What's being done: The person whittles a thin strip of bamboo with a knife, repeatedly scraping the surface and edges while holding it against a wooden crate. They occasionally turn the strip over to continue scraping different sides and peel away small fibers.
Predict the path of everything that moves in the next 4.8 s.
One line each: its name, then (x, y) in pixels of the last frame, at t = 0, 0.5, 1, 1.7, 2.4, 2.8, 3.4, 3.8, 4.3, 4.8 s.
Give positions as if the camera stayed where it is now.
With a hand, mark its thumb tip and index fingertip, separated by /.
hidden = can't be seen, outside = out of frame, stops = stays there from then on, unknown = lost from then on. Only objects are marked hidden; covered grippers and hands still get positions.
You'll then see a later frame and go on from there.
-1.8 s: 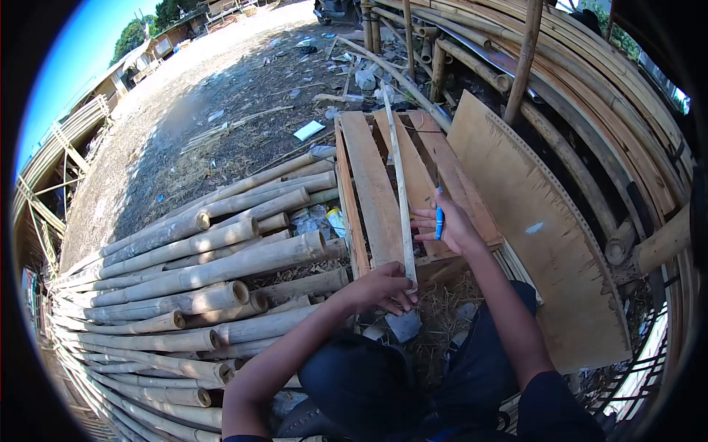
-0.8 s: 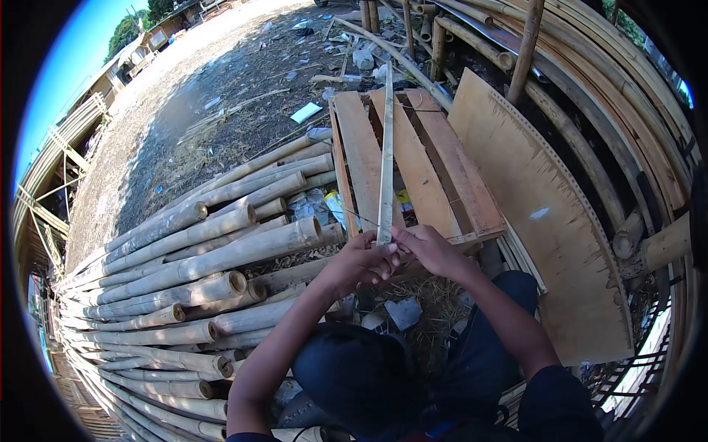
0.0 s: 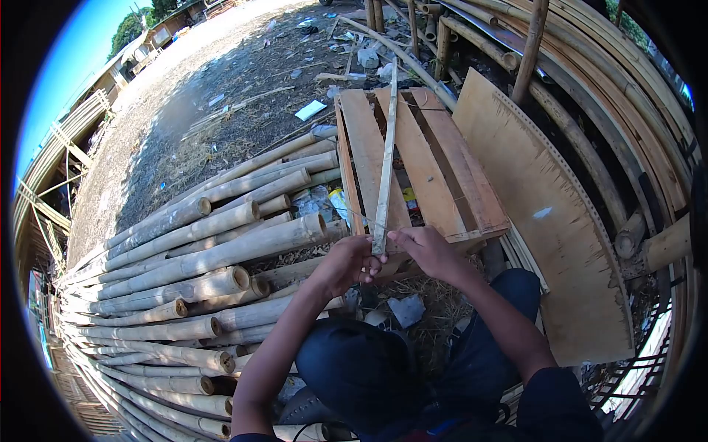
blue-handled knife: (383, 229) (386, 227) (376, 234) (383, 226) (377, 238) (414, 187) (383, 245) (381, 245) (379, 226) (388, 197)
left hand: (370, 235)/(379, 244) (380, 249)/(372, 247) (376, 244)/(379, 246) (379, 255)/(381, 252) (376, 246)/(376, 252) (377, 257)/(379, 257) (379, 251)/(384, 251) (380, 256)/(381, 258) (372, 246)/(376, 245) (372, 247)/(373, 248)
right hand: (392, 233)/(399, 246) (394, 232)/(404, 246) (388, 239)/(396, 249) (391, 228)/(410, 244) (377, 243)/(398, 252) (413, 190)/(430, 203) (392, 241)/(396, 256) (384, 249)/(403, 257) (375, 234)/(398, 235) (389, 201)/(409, 210)

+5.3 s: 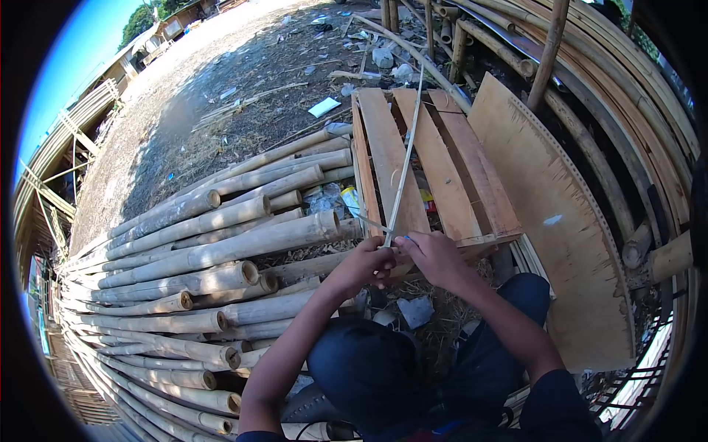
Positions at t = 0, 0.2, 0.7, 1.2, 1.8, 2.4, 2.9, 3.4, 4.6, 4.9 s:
blue-handled knife: (393, 234) (394, 236) (414, 218) (399, 235) (398, 237) (420, 205) (400, 243) (434, 205) (400, 238) (393, 230)
left hand: (395, 251)/(393, 251) (397, 249)/(394, 251) (406, 249)/(404, 254) (401, 251)/(398, 252) (406, 259)/(401, 258) (409, 260)/(402, 264) (403, 261)/(402, 258) (404, 255)/(396, 263) (402, 258)/(399, 259) (396, 252)/(392, 257)
right hand: (401, 239)/(411, 250) (401, 239)/(408, 249) (420, 222)/(431, 236) (402, 238)/(415, 244) (404, 241)/(420, 250) (423, 207)/(437, 224) (403, 249)/(413, 256) (439, 209)/(448, 224) (398, 241)/(414, 250) (394, 232)/(411, 236)

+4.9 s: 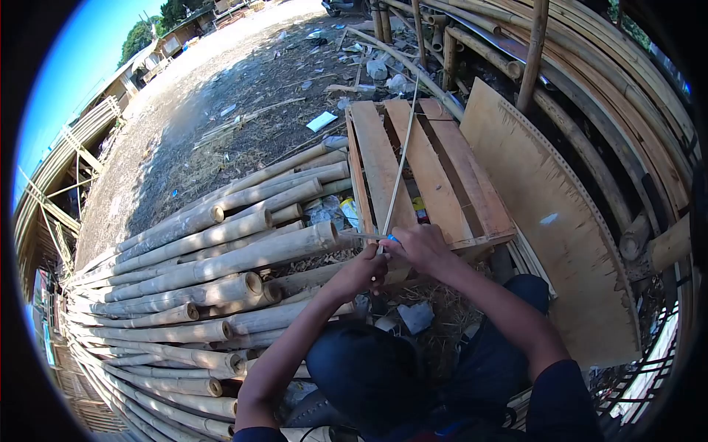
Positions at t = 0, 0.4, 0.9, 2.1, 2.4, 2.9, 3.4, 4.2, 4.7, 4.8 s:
blue-handled knife: (385, 236) (405, 223) (385, 244) (440, 181) (399, 235) (399, 231) (389, 219) (436, 161) (395, 230) (389, 240)
left hand: (388, 257)/(385, 262) (400, 265)/(392, 272) (389, 258)/(387, 265) (408, 274)/(402, 279) (399, 263)/(395, 271) (403, 267)/(397, 275) (387, 252)/(386, 260) (408, 285)/(407, 291) (395, 274)/(386, 280) (394, 276)/(382, 282)
right hand: (385, 239)/(403, 241) (409, 226)/(425, 240) (384, 249)/(400, 253) (435, 182)/(447, 196) (401, 237)/(416, 251) (405, 228)/(421, 240) (386, 223)/(403, 223) (435, 167)/(450, 178) (398, 234)/(415, 241) (392, 243)/(411, 252)

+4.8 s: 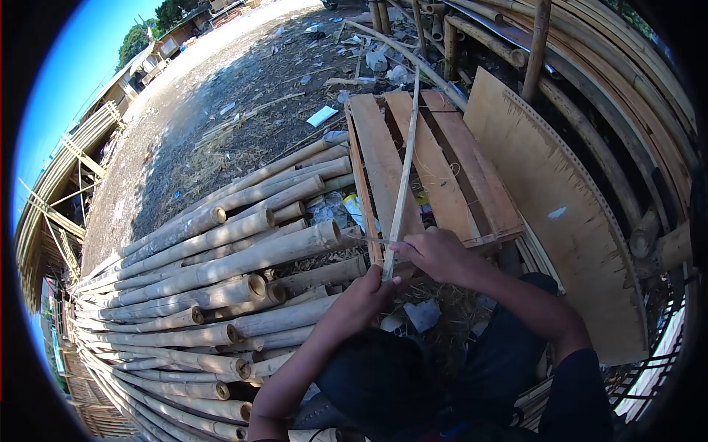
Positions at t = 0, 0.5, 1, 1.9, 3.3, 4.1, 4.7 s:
thin bamboo strip: (406, 175) (401, 170) (400, 172) (401, 172) (395, 186) stops
blue-handled knife: (392, 242) (389, 227) (388, 228) (395, 214) (408, 212) (417, 198) (421, 184)
left hand: (397, 281)/(386, 286) (384, 269)/(371, 274) (380, 265)/(368, 276) (384, 268)/(380, 280) (373, 291)/(384, 298) (383, 296)/(388, 304) (379, 297)/(386, 306)
right hand: (395, 247)/(415, 254) (388, 234)/(409, 230) (386, 236)/(408, 237) (397, 213)/(422, 217) (410, 216)/(428, 223) (419, 200)/(439, 213) (421, 190)/(438, 200)

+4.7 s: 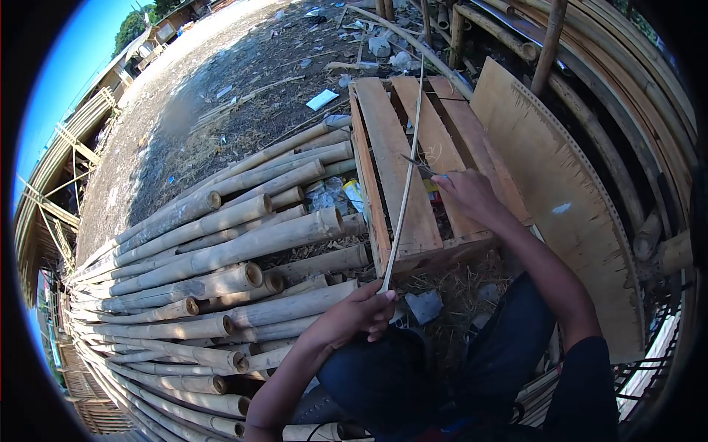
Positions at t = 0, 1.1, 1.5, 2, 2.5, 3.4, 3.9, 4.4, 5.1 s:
blue-handled knife: (433, 172) (409, 217) (412, 218) (408, 226) (415, 201) (415, 190) (422, 188) (420, 174) (414, 183)
left hand: (391, 291)/(398, 301) (396, 292)/(392, 300) (398, 295)/(392, 303) (398, 293)/(389, 303) (400, 299)/(390, 308) (392, 288)/(382, 296) (389, 291)/(384, 297) (390, 286)/(384, 295) (389, 273)/(370, 254)
right hand: (434, 179)/(449, 190) (413, 220)/(434, 230) (414, 221)/(435, 229) (411, 229)/(431, 238) (417, 209)/(439, 214) (410, 210)/(435, 209) (413, 202)/(438, 202) (413, 187)/(440, 188) (412, 187)/(430, 197)

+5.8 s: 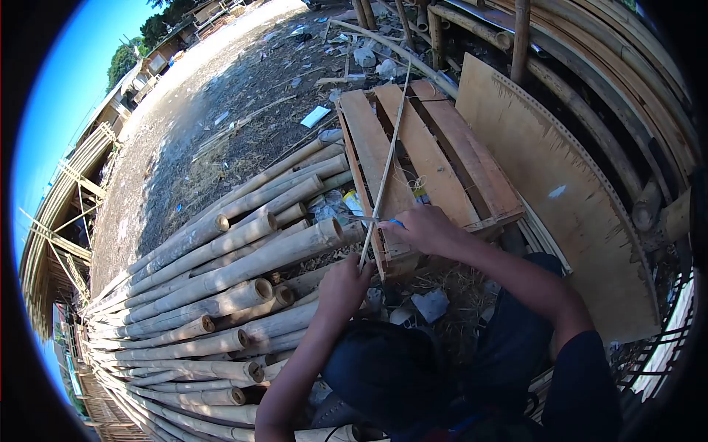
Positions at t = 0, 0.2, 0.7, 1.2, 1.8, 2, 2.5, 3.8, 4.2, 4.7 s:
blue-handled knife: (384, 221) (382, 223) (399, 185) (384, 198) (390, 229) (384, 211) (428, 147) (507, 53) (453, 134) (371, 233)
left hand: (371, 260)/(358, 269) (366, 259)/(352, 270) (369, 266)/(358, 274) (365, 270)/(356, 277) (365, 274)/(356, 279) (365, 277)/(355, 282) (363, 282)/(353, 289) (356, 280)/(347, 287) (360, 281)/(351, 287) (366, 278)/(355, 288)
right hand: (384, 226)/(406, 233) (380, 229)/(401, 235) (398, 189)/(424, 201) (387, 199)/(414, 198) (392, 231)/(421, 236) (385, 213)/(409, 218) (426, 148)/(445, 156) (480, 46)/(486, 50) (450, 140)/(461, 155) (375, 235)/(398, 244)

